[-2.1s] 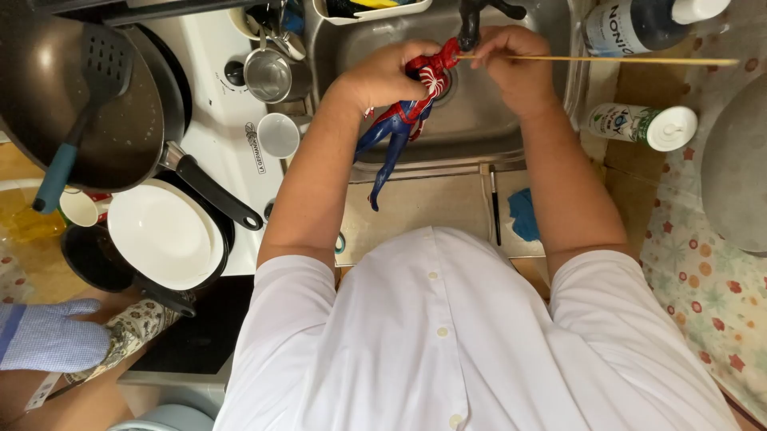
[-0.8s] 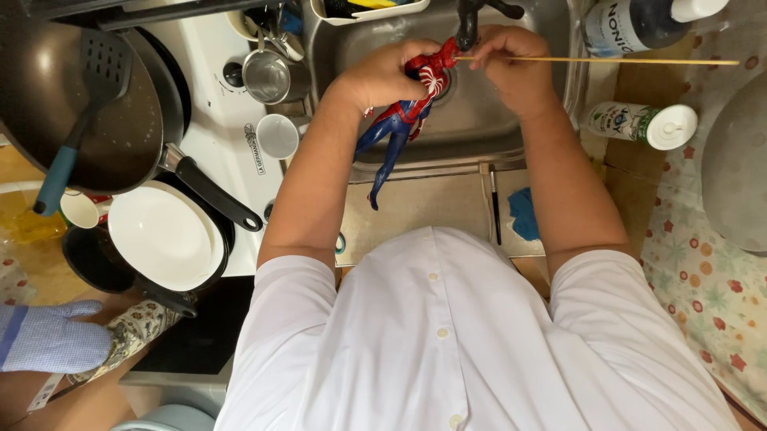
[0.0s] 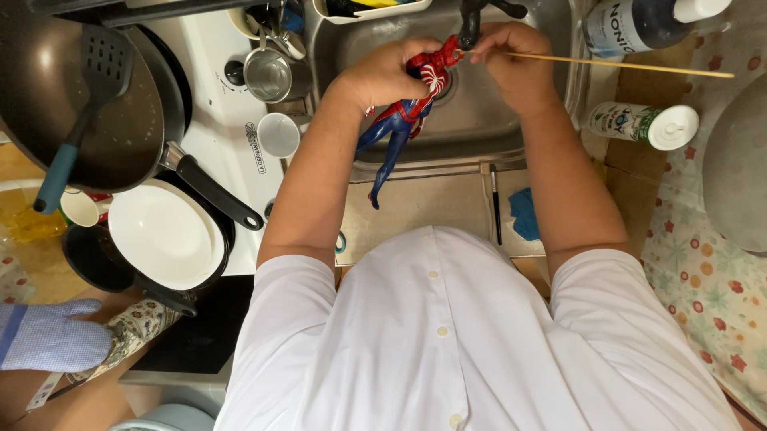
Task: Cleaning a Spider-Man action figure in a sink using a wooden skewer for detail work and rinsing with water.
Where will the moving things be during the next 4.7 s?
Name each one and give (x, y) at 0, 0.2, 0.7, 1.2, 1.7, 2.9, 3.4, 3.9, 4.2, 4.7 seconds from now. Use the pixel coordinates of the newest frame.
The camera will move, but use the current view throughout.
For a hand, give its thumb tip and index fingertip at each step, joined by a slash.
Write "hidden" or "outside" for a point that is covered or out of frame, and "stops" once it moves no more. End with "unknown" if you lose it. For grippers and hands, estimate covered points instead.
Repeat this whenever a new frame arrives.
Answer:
Spider-Man action figure: (409, 113) (408, 112) (405, 110) (404, 106) (399, 108) (426, 116) (444, 131) (446, 131) (450, 132) (455, 132)
long wooden skewer: (596, 62) (598, 63) (545, 118) (516, 116) (508, 117) (541, 131) (523, 132) (524, 129) (527, 129) (539, 127)
left hand: (423, 93)/(449, 57) (424, 94)/(448, 51) (421, 96)/(442, 45) (422, 93)/(440, 41) (415, 91)/(437, 45) (431, 90)/(419, 44) (446, 96)/(441, 57) (449, 96)/(444, 59) (452, 96)/(447, 55) (459, 96)/(455, 54)
right hand: (488, 49)/(478, 52) (486, 52)/(478, 55) (490, 42)/(479, 37) (463, 35)/(453, 37) (447, 52)/(449, 29) (479, 70)/(478, 70) (466, 72)/(465, 72) (466, 71)/(463, 72) (469, 72)/(467, 71) (479, 68)/(479, 69)

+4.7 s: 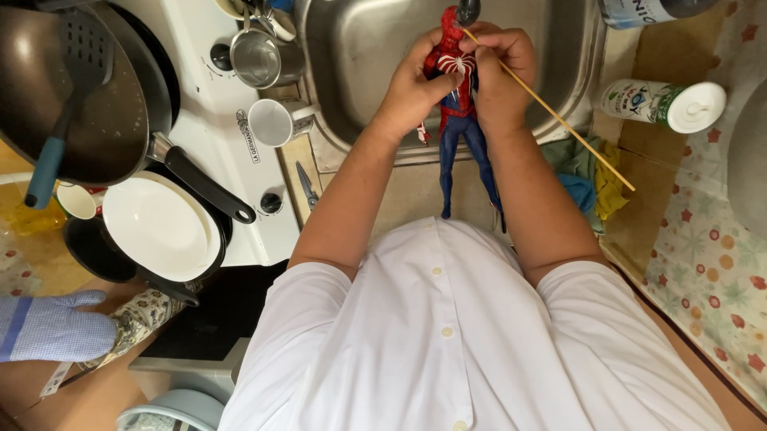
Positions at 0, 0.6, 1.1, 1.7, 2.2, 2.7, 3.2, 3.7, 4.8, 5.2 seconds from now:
long wooden skewer: (548, 109) (545, 108) (547, 110) (531, 121) (530, 123) (530, 123) (527, 124) (527, 122) (543, 119) (542, 116)
right hand: (483, 45)/(483, 46) (480, 43)/(479, 43) (482, 44)/(481, 45) (475, 52)/(468, 48) (473, 54)/(464, 50) (473, 58)/(465, 53) (473, 59)/(463, 53) (470, 53)/(462, 51) (482, 50)/(479, 48) (480, 51)/(478, 48)

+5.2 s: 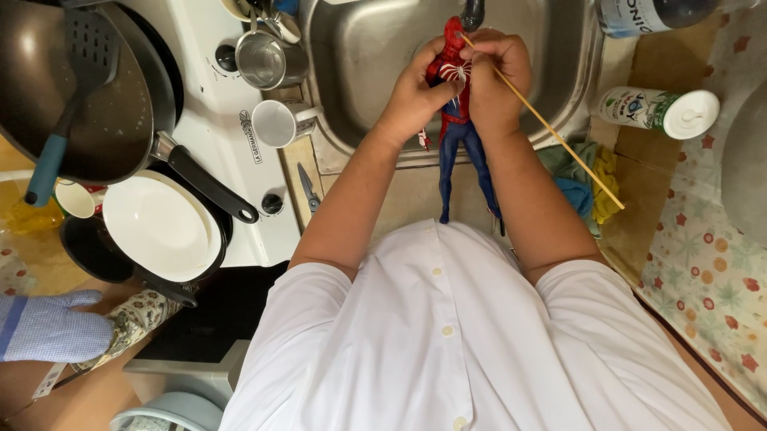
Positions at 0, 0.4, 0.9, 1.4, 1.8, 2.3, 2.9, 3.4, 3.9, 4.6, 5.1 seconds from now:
left hand: (460, 83)/(456, 40) (459, 82)/(455, 38) (460, 83)/(455, 38) (459, 82)/(456, 37) (460, 84)/(455, 38) (459, 84)/(454, 40) (459, 85)/(456, 41) (459, 85)/(456, 39) (458, 86)/(454, 41) (452, 83)/(450, 40) (456, 35)/(466, 22)
right hand: (482, 58)/(480, 54) (480, 51)/(479, 53) (480, 57)/(479, 53) (481, 57)/(480, 54) (481, 60)/(481, 55) (484, 55)/(483, 54) (482, 58)/(480, 56) (483, 57)/(482, 55) (480, 56)/(480, 54) (504, 27)/(488, 29) (477, 56)/(481, 58)

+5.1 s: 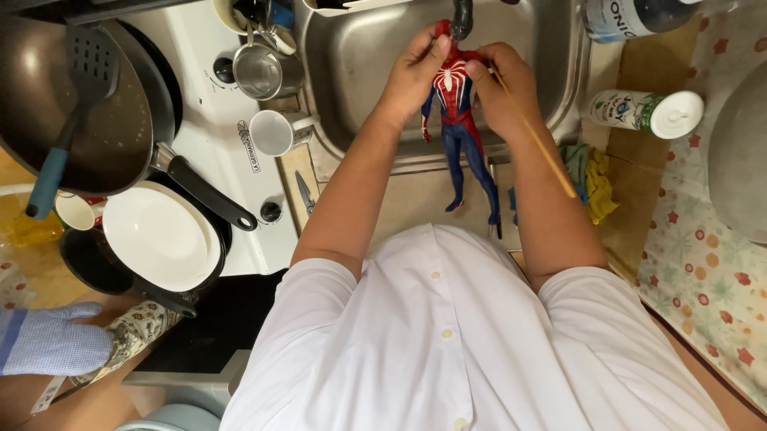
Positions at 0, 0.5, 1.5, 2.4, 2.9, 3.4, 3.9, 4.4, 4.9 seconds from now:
Spider-Man action figure: (457, 121) (456, 119) (442, 120) (435, 128) stops
long wooden skewer: (535, 135) (543, 131) (558, 126) (546, 111) (549, 114) stops
left hand: (447, 41)/(457, 29) (449, 35)/(462, 27) (442, 51)/(435, 15) (445, 62)/(446, 26) (449, 62)/(448, 26) (448, 63)/(450, 26) (449, 62)/(450, 25) stops
right hand: (468, 61)/(472, 64) (474, 60)/(476, 65) (496, 47)/(500, 39) (462, 54)/(464, 52) (465, 52)/(467, 53) (460, 56)/(463, 58) (467, 56)/(465, 55) stops

